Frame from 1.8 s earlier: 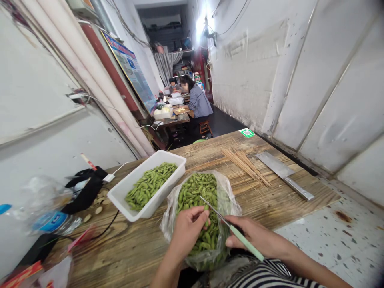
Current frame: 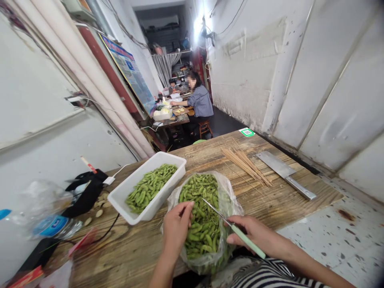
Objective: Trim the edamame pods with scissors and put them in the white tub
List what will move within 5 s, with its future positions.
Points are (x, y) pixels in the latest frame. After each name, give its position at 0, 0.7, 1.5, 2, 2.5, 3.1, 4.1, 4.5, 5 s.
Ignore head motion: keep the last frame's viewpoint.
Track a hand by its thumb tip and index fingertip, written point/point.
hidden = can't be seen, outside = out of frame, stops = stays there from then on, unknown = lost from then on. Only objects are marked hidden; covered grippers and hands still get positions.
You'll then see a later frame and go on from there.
green edamame pod: (191, 207) (198, 203) (202, 208) (198, 205) (201, 215) hidden hidden hidden hidden
green edamame pod: hidden hidden hidden hidden hidden hidden (201, 214) (196, 206) (201, 209)
left hand: (193, 203)/(195, 208) (200, 205)/(198, 197) (206, 209)/(203, 205) (202, 205)/(200, 203) (209, 211)/(208, 221) (192, 206)/(192, 207) (208, 213)/(209, 216) (201, 207)/(197, 205) (204, 208)/(200, 209)
right hand: (225, 240)/(226, 235) (225, 241)/(226, 236) (224, 241)/(227, 237) (226, 240)/(228, 232) (225, 246)/(227, 237) (227, 233)/(228, 225) (226, 244)/(229, 239) (226, 244)/(227, 237) (225, 244)/(223, 237)

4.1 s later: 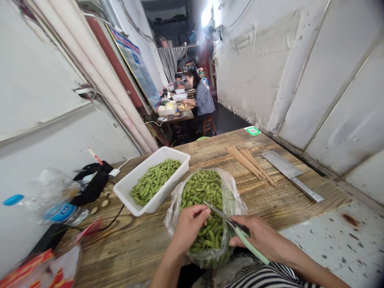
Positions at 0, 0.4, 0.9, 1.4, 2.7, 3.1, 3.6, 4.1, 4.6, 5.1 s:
scissors with mint green handles: (235, 227) (237, 226) (236, 226) (238, 219) (236, 227) (236, 227) (238, 228) stops
green edamame pod: (205, 210) (200, 202) (205, 205) hidden hidden hidden hidden hidden hidden hidden
green edamame pod: hidden hidden hidden hidden (209, 215) (210, 216) (210, 217) (212, 217) (214, 214) (206, 204)
left hand: (212, 209)/(213, 212) (205, 203)/(202, 201) (208, 205)/(204, 205) (151, 185)/(145, 181) (212, 209)/(212, 214) (212, 209)/(212, 215) (213, 208)/(213, 216) (216, 208)/(215, 217) (215, 208)/(211, 210) (205, 204)/(197, 213)
right hand: (229, 241)/(232, 236) (230, 241)/(231, 234) (229, 241)/(227, 234) (231, 231)/(235, 229) (231, 244)/(229, 237) (231, 244)/(229, 236) (237, 244)/(229, 236) (236, 244)/(233, 240) (234, 237)/(233, 235) (234, 240)/(228, 232)

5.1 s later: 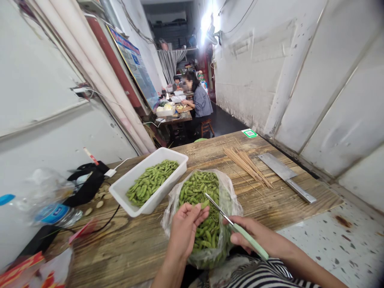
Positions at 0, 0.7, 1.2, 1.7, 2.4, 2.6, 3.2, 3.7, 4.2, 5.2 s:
green edamame pod: (203, 204) (196, 203) hidden hidden hidden hidden hidden hidden hidden hidden
green edamame pod: hidden hidden hidden (194, 216) (203, 211) (204, 210) (199, 204) (198, 204) hidden hidden
left hand: (202, 204)/(194, 213) (193, 201)/(187, 206) (189, 228)/(193, 221) (196, 216)/(197, 219) (206, 207)/(206, 207) (208, 209)/(207, 209) (196, 201)/(193, 207) (195, 203)/(192, 210) (188, 212)/(193, 206) (209, 209)/(206, 210)
right hand: (231, 239)/(225, 232) (225, 237)/(224, 233) (228, 236)/(231, 235) (229, 240)/(227, 235) (225, 242)/(224, 237) (224, 242)/(227, 238) (225, 242)/(225, 238) (222, 240)/(227, 241) (227, 237)/(226, 233) (226, 242)/(226, 238)

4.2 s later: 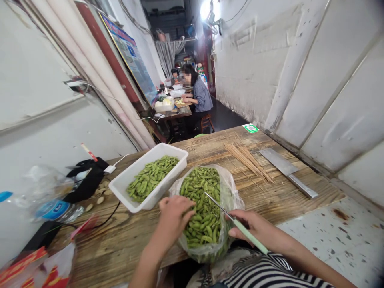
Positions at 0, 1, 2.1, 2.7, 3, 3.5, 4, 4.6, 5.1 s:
green edamame pod: hidden hidden hidden hidden hidden (201, 207) (203, 214) (207, 217) (207, 210)
left hand: (189, 208)/(194, 202) (210, 205)/(207, 206) (209, 203)/(206, 205) (143, 180)/(136, 177) (191, 210)/(191, 211) (199, 207)/(202, 204) (204, 204)/(205, 214) (209, 207)/(207, 216) (208, 204)/(206, 205)
right hand: (229, 233)/(228, 228) (228, 238)/(228, 234) (226, 241)/(226, 232) (228, 234)/(228, 229) (228, 232)/(228, 227) (228, 234)/(227, 228) (228, 243)/(225, 224) (226, 239)/(233, 232) (228, 230)/(230, 224)

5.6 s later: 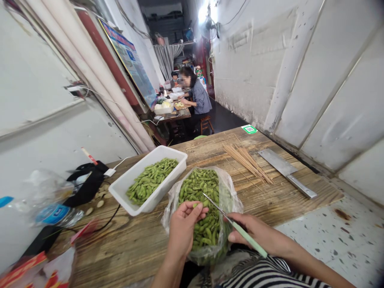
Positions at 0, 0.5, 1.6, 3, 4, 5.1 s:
left hand: (203, 203)/(199, 203) (205, 205)/(202, 205) (187, 222)/(185, 229) (209, 213)/(211, 220) (207, 209)/(204, 210) (198, 211)/(198, 209)
right hand: (227, 238)/(226, 232) (228, 238)/(228, 234) (226, 229)/(225, 225) (226, 242)/(227, 239) (225, 239)/(226, 235) (228, 240)/(226, 234)

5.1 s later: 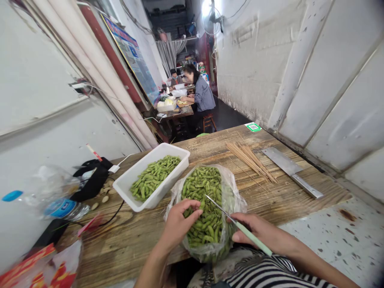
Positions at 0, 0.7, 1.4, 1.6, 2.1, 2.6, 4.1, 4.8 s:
left hand: (200, 210)/(201, 207) (207, 211)/(209, 210) (207, 207)/(209, 210) (208, 208)/(209, 219) (204, 206)/(208, 213) (199, 198)/(202, 199) (208, 201)/(206, 202) (212, 204)/(209, 206)
right hand: (230, 239)/(229, 233) (230, 243)/(228, 239) (228, 243)/(226, 230) (229, 245)/(226, 231) (229, 241)/(230, 235) (229, 229)/(231, 226) (230, 229)/(225, 221) (229, 225)/(229, 226)

